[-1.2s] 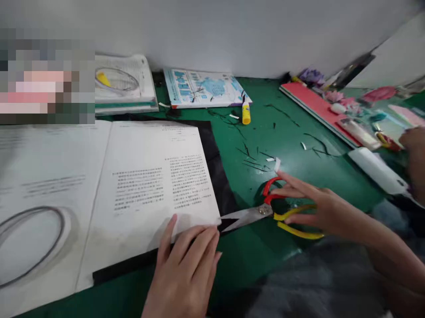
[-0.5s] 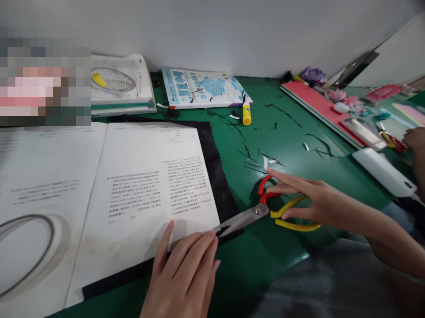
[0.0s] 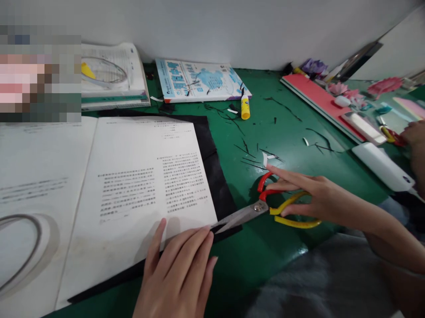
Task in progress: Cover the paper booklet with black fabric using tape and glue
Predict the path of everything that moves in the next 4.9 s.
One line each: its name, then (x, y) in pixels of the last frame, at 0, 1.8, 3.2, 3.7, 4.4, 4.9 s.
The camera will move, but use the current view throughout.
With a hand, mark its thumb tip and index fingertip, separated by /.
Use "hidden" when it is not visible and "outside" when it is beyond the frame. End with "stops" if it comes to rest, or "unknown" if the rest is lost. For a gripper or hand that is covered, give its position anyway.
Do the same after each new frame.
scissors with red and yellow handles: (262, 208) (281, 169) (294, 173) stops
small white strip of double-sided tape: (265, 160) (324, 124) (232, 229) (232, 229) (232, 229) (246, 232)
left hand: (211, 258)/(217, 237) (210, 265)/(218, 247) (229, 277)/(224, 239) (227, 276)/(224, 240) (228, 277)/(224, 239) (226, 272)/(233, 238)
right hand: (283, 207)/(268, 165) (291, 179)/(315, 135) (238, 224)/(242, 232) (239, 223)/(242, 232) (240, 224)/(244, 233) (249, 222)/(257, 228)

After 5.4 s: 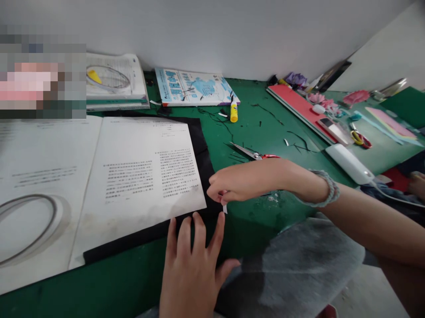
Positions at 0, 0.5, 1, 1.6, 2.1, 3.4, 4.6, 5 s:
black fabric: (209, 196) (209, 196) (209, 196) (209, 196) (209, 196) (208, 185) (207, 178) (208, 178)
left hand: (225, 251)/(223, 214) (225, 253)/(224, 212) (226, 254)/(225, 212) (222, 254)/(223, 211) (223, 252)/(222, 211) (221, 263)/(233, 234) (229, 209)/(227, 222) (232, 210)/(225, 230)
right hand: (227, 200)/(232, 209) (227, 195)/(229, 206) (226, 196)/(230, 202) (219, 198)/(224, 204) (218, 203)/(223, 191) (225, 195)/(233, 204) (215, 199)/(227, 204) (229, 205)/(228, 210)

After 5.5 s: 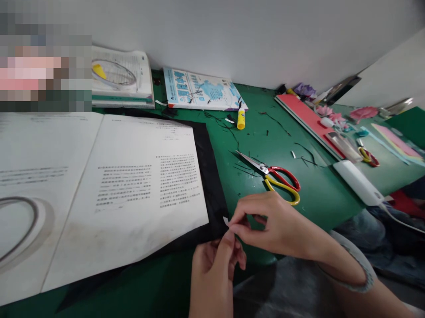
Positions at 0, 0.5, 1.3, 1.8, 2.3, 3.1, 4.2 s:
small white strip of double-sided tape: (226, 222) (226, 220) (245, 174) (242, 177) stops
left hand: (240, 230)/(227, 250) (241, 231)/(230, 247) (234, 227)/(230, 250) (231, 231)/(236, 248) (175, 289)/(183, 256) (206, 296)/(197, 241) (219, 300)/(198, 242)
right hand: (235, 227)/(236, 234) (237, 225)/(238, 233) (257, 175)/(260, 182) (222, 208)/(230, 218) (225, 210)/(235, 221) (222, 217)/(233, 229) (222, 235)/(226, 237)

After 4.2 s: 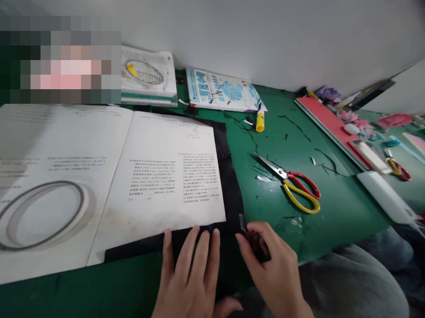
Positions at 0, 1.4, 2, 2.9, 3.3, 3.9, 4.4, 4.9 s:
left hand: (237, 294)/(217, 237) (238, 292)/(220, 239) (236, 295)/(219, 239) (234, 290)/(226, 238) (231, 286)/(228, 238) (244, 292)/(229, 239) (242, 287)/(229, 238) (243, 284)/(229, 237)
right hand: (242, 233)/(246, 235) (238, 240)/(234, 239) (238, 239)/(233, 242) (240, 246)/(232, 237) (241, 248)/(232, 236) (239, 249)/(232, 236) (243, 244)/(228, 224) (239, 244)/(227, 223)

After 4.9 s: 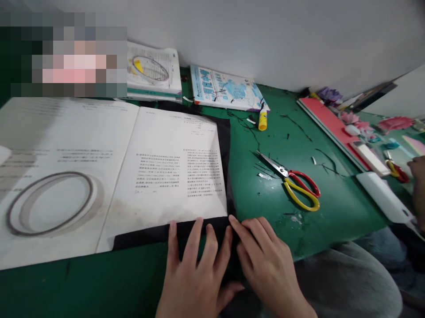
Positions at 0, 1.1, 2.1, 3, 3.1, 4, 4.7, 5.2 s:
left hand: (244, 275)/(231, 231) (243, 277)/(224, 232) (243, 276)/(225, 231) (242, 272)/(225, 225) (242, 272)/(225, 225) (250, 270)/(234, 227) (255, 270)/(238, 226) (255, 271)/(237, 230)
right hand: (241, 237)/(229, 218) (239, 234)/(232, 227) (238, 231)/(236, 228) (245, 223)/(241, 230) (247, 223)/(243, 229) (252, 227)/(250, 230) (250, 229)/(247, 230) (245, 232)/(240, 229)

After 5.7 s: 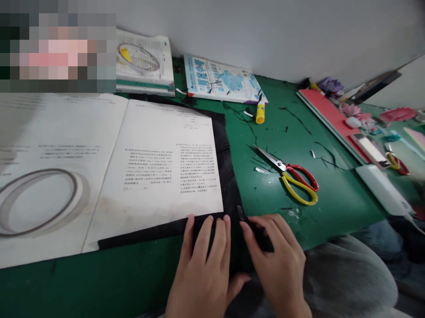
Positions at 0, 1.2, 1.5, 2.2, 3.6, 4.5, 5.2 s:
right hand: (246, 224)/(249, 221) (241, 234)/(235, 226) (248, 227)/(247, 226) (245, 221)/(244, 222) (244, 234)/(235, 223) (250, 227)/(234, 209) (248, 222)/(229, 204)

